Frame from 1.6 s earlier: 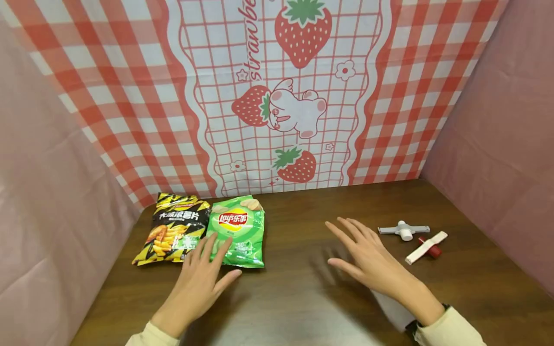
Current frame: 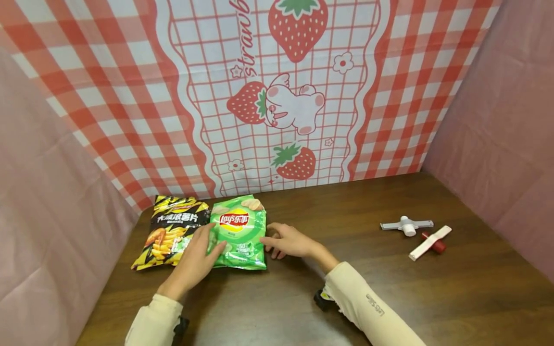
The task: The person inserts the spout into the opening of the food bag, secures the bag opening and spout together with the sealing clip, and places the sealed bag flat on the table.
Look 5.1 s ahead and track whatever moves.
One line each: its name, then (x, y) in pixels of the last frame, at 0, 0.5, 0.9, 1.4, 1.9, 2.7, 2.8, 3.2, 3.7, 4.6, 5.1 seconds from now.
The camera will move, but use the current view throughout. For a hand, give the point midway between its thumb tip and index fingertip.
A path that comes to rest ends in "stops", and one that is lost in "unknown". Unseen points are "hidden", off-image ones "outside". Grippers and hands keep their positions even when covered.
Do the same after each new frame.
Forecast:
green Lay's chip bag: (239, 233) (246, 238) (249, 236) (253, 231) (271, 224) (334, 255) (336, 257) stops
white sealing clip: (430, 242) (430, 242) (430, 242) (430, 242) (430, 242) (430, 242) (430, 242) (430, 242) (430, 242) (427, 247) (406, 242)
red spout: (438, 246) (438, 246) (438, 246) (438, 246) (438, 246) (438, 246) (438, 246) (438, 246) hidden hidden (411, 247)
left hand: (227, 231) (225, 234) (232, 236) (237, 233) (255, 228) (306, 253) (308, 254) (303, 254) (300, 253) (333, 274) (348, 270)
right hand: (267, 232) (272, 236) (273, 235) (277, 227) (296, 220) (348, 244) (349, 246) (350, 247) (398, 228) (423, 246) (407, 247)

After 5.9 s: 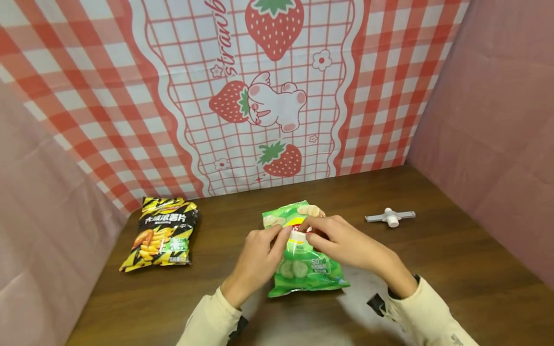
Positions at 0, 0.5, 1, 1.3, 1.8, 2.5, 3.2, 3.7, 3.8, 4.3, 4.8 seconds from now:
white sealing clip: (299, 235) (300, 233) (296, 234) (299, 233) (298, 230) (298, 227) (298, 225) (299, 225) (298, 228) (306, 242) (310, 248)
red spout: (312, 231) (319, 232) (317, 233) (318, 232) (314, 231) (313, 236) (311, 241) (312, 241) (311, 243) (308, 231) (313, 236)
left hand: (291, 239) (289, 234) (288, 231) (288, 229) (285, 227) (284, 225) (283, 227) (288, 225) stops

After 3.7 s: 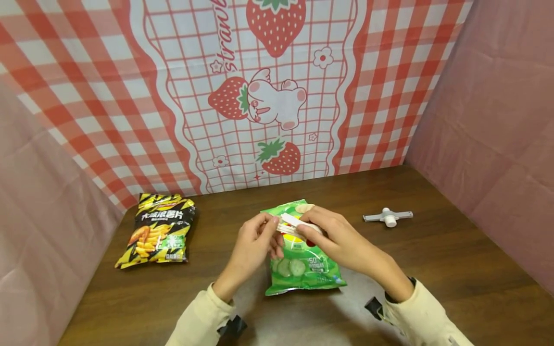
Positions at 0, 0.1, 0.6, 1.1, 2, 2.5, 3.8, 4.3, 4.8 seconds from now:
white sealing clip: (299, 225) (297, 227) (305, 242) (309, 248) (333, 261) (394, 272) stops
red spout: (311, 241) (310, 242) (307, 230) (312, 235) (340, 219) stops
left hand: (287, 224) (287, 223) (286, 220) (289, 221) (307, 250) (297, 242) (288, 207) (279, 211) (277, 205)
right hand: (303, 231) (301, 233) (308, 233) (316, 235) (344, 217) stops

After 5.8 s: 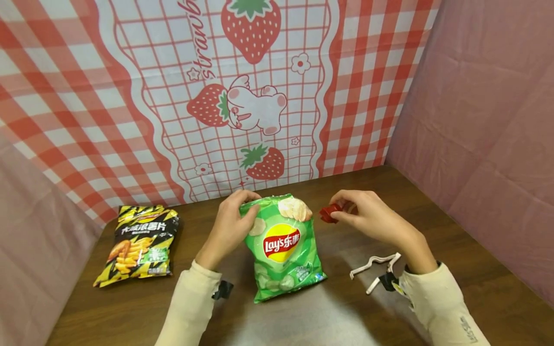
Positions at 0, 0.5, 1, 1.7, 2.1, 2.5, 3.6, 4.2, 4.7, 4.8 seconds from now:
green Lay's chip bag: (282, 247) (280, 252) (275, 254) (271, 256) (274, 257) (275, 262) (272, 266) (273, 269) stops
red spout: (331, 212) (329, 211) (323, 217) (304, 219) (302, 219) (296, 228) (300, 237) stops
left hand: (265, 202) (265, 211) (257, 219) (259, 223) (272, 224) (285, 228) (282, 237) (290, 240) stops
right hand: (335, 212) (335, 211) (331, 214) (312, 218) (309, 218) (304, 228) (303, 241) (304, 243) (295, 246) (294, 248)

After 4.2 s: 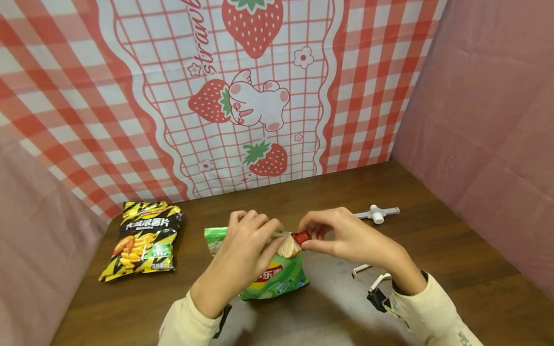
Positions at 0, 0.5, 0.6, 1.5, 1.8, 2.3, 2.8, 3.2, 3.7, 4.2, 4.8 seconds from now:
green Lay's chip bag: (274, 267) (274, 268) (274, 269) (271, 267) (269, 269) (268, 270) (266, 270) (264, 270) (263, 271) (261, 272) (258, 269)
right hand: (305, 241) (296, 244) (295, 246) (292, 242) (290, 242) (292, 246) (288, 241) (298, 236) (293, 239) (292, 239) (304, 227)

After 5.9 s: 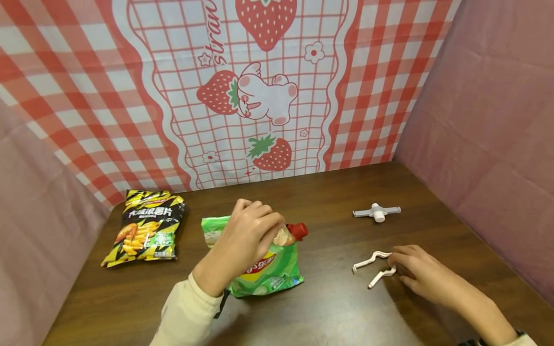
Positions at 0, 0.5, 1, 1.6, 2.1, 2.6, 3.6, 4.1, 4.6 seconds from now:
green Lay's chip bag: (264, 263) (262, 263) (261, 263) (259, 263) (259, 263) (257, 263) stops
white sealing clip: (377, 266) (372, 272) (356, 257) (318, 250) (306, 237) (277, 243) (275, 232) stops
left hand: (291, 226) (288, 225) (287, 223) (285, 223) (286, 223) (285, 223) (282, 224) (280, 222) (280, 213)
right hand: (398, 272) (389, 282) (367, 268) (345, 257) (332, 251) (308, 253) (309, 243) stops

